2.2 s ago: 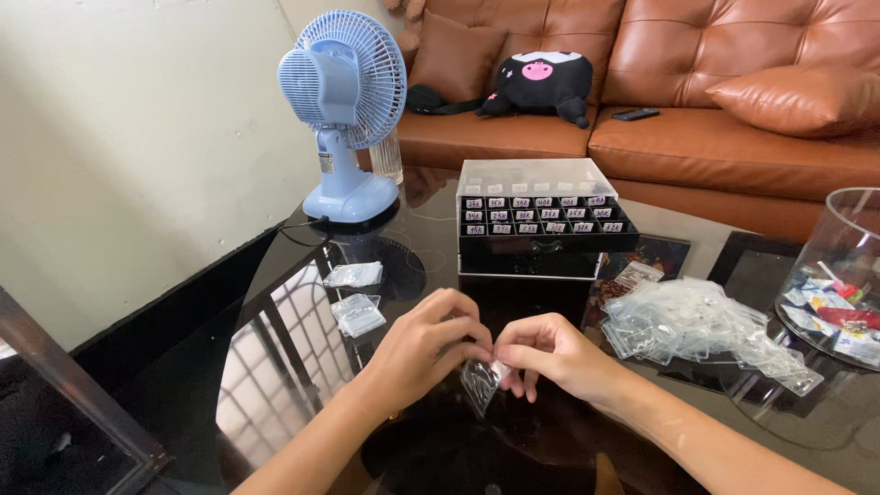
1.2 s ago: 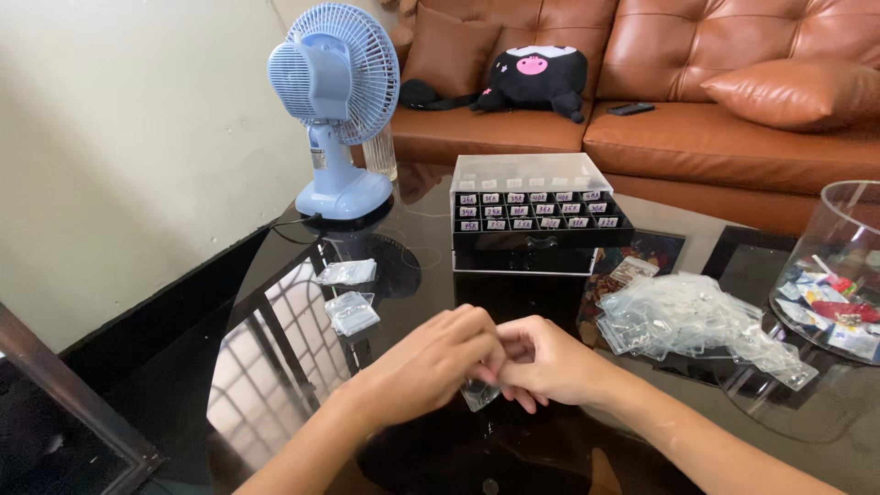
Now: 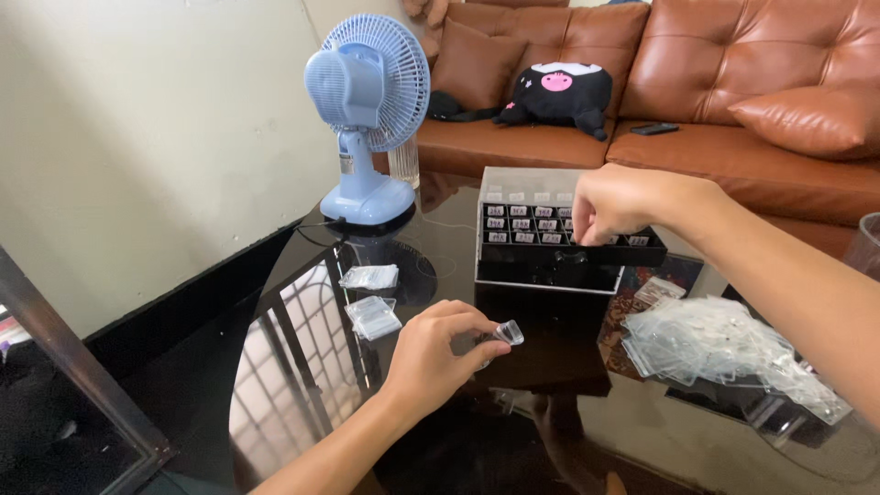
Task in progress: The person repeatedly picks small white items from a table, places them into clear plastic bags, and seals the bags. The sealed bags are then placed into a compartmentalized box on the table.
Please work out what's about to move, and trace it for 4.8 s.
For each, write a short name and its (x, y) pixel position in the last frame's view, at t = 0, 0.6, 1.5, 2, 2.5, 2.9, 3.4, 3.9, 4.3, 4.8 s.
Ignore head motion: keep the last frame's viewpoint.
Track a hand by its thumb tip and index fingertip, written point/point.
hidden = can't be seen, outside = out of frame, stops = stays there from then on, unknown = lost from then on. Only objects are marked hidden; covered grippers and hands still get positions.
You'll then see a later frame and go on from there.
small clear zip bag: (495, 337) (495, 339) (500, 352) (504, 363) (514, 367) (514, 369) (507, 359) (504, 358) (507, 367) (508, 371)
left hand: (508, 347)/(498, 336) (509, 351)/(499, 341) (518, 363)/(499, 327) (506, 338)/(500, 342) (508, 340)/(505, 351) (504, 345)/(503, 351) (495, 337)/(494, 346) (496, 337)/(497, 342) (504, 342)/(505, 348) (506, 351)/(504, 354)
right hand: (590, 245)/(582, 243) (595, 222)/(594, 231) (514, 333)/(509, 340) (516, 331)/(507, 322) (511, 344)/(514, 354) (511, 345)/(508, 355) (514, 334)/(513, 344) (516, 334)/(515, 345) (515, 338)/(514, 347) (511, 345)/(507, 352)

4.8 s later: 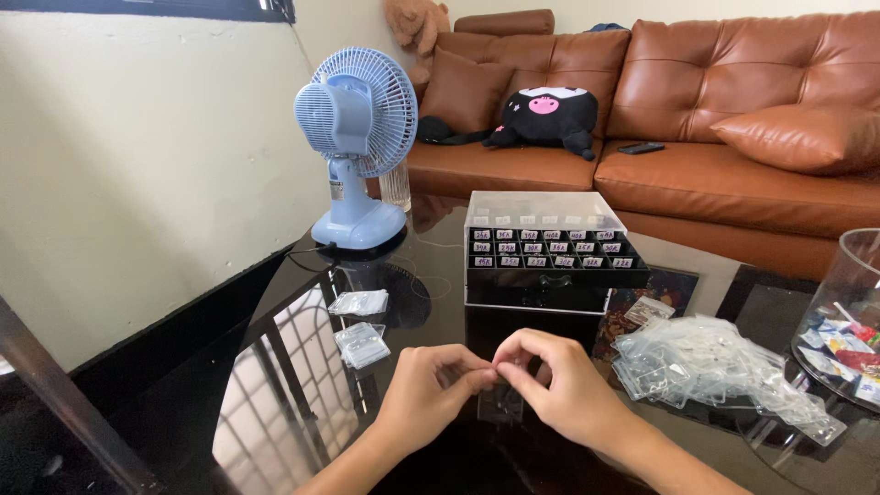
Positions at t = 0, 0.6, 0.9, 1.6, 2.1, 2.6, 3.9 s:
small clear zip bag: (499, 395) (683, 355) (680, 343) hidden hidden hidden hidden
small clear zip bag: hidden hidden hidden (372, 337) (363, 330) (393, 307) (496, 420)
left hand: (497, 375)/(495, 378) (365, 340)/(350, 322) (364, 345)/(355, 340) (377, 333)/(362, 355) (360, 316)/(353, 329) (370, 301)/(398, 287) (521, 397)/(519, 394)
right hand: (502, 368)/(498, 375) (686, 357)/(679, 342) (678, 351)/(682, 321) (482, 397)/(483, 401) (494, 392)/(490, 395) (495, 353)/(484, 348) (523, 416)/(515, 417)

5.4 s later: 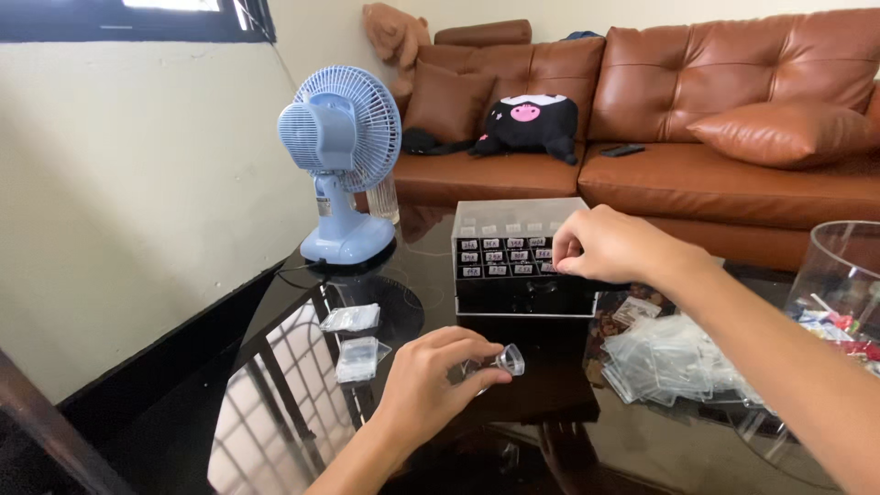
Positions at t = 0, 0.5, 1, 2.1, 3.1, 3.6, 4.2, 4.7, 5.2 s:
small clear zip bag: (498, 363) (491, 361) (489, 356) (488, 356) (507, 385) (515, 401) (507, 401) (505, 399) (506, 391)
left hand: (511, 375)/(501, 353) (505, 373)/(497, 352) (505, 368)/(494, 348) (495, 364)/(488, 345) (497, 357)/(498, 360) (508, 381)/(503, 383) (501, 371)/(500, 373) (500, 372)/(504, 372) (492, 368)/(493, 364)
right hand: (564, 266)/(562, 274) (559, 272)/(553, 276) (560, 272)/(557, 276) (558, 254)/(560, 256) (517, 371)/(509, 336) (512, 374)/(512, 380) (508, 375)/(510, 375) (512, 377)/(510, 375) (517, 366)/(519, 371)

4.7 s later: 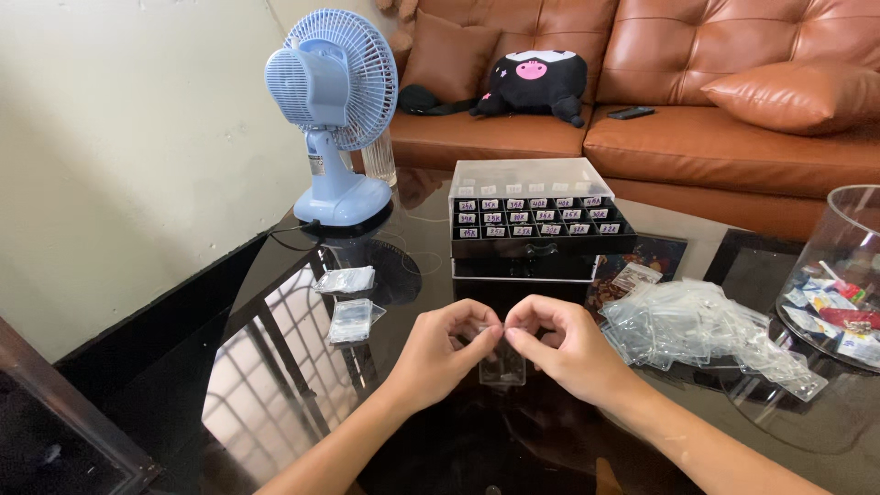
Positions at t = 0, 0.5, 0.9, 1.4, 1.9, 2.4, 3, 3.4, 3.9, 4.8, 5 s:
small clear zip bag: (502, 357) (503, 350) (509, 349) (523, 346) (677, 313) hidden hidden hidden hidden hidden hidden
small clear zip bag: hidden hidden hidden hidden hidden (355, 317) (357, 321) (338, 283) (476, 324) (488, 339) (490, 331)
left hand: (498, 331)/(501, 331) (489, 327)/(491, 323) (494, 329)/(497, 324) (474, 303)/(463, 319) (349, 334)/(357, 322) (352, 326)/(357, 314) (342, 316)/(355, 311) (307, 286)/(333, 274) (484, 311)/(482, 313) (489, 321)/(499, 309) (511, 354)/(516, 305)
right hand: (510, 336)/(508, 335) (515, 326)/(517, 330) (515, 325)/(512, 328) (520, 325)/(513, 327) (695, 306)/(697, 295) (536, 309)/(520, 306) (502, 357)/(501, 360) (505, 354)/(503, 358) (493, 308)/(490, 330) (499, 321)/(491, 344) (499, 317)/(502, 316)

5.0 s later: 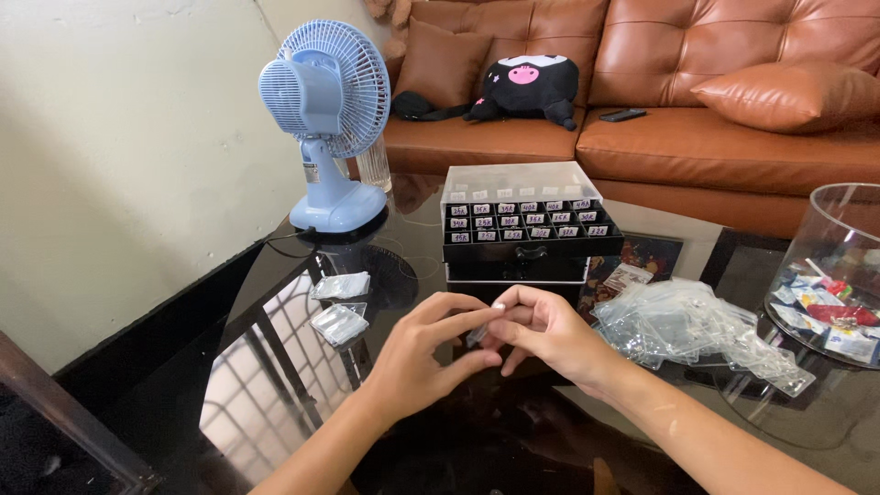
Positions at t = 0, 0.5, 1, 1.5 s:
small clear zip bag: (480, 337) (472, 355) (479, 380) (477, 361)
left hand: (499, 359)/(503, 311) (475, 335)/(477, 329) (486, 355)/(488, 354) (485, 343)/(491, 334)
right hand: (489, 323)/(492, 321) (485, 336)/(485, 347) (488, 356)/(495, 373) (482, 346)/(492, 354)

